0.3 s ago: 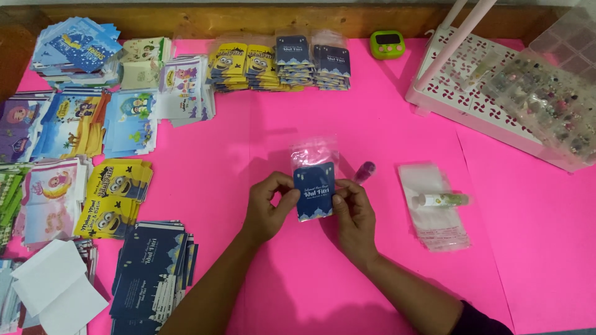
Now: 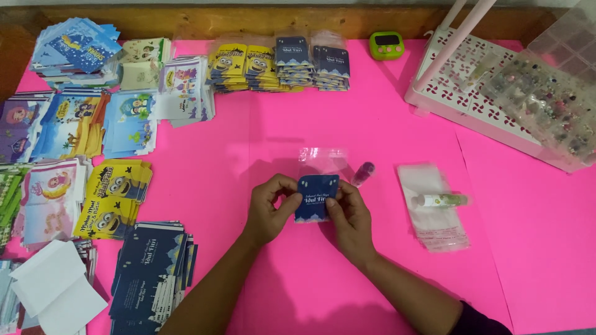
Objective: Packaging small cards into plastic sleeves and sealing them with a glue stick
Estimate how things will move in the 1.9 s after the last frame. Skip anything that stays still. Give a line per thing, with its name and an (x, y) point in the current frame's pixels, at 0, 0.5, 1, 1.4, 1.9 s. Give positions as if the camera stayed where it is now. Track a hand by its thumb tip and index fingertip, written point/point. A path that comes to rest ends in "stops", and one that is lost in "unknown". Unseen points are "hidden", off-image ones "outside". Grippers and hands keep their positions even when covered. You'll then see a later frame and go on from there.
navy Idul Fitri card in clear plastic sleeve: (317, 194) (314, 210) (316, 212) (311, 201) (315, 175)
left hand: (298, 193)/(298, 193) (304, 197)/(304, 188) (303, 198)/(305, 193) (295, 189)/(288, 166) (299, 186)/(289, 161)
right hand: (330, 200)/(331, 182) (326, 203)/(318, 209) (325, 204)/(319, 216) (325, 203)/(320, 209) (333, 196)/(332, 189)

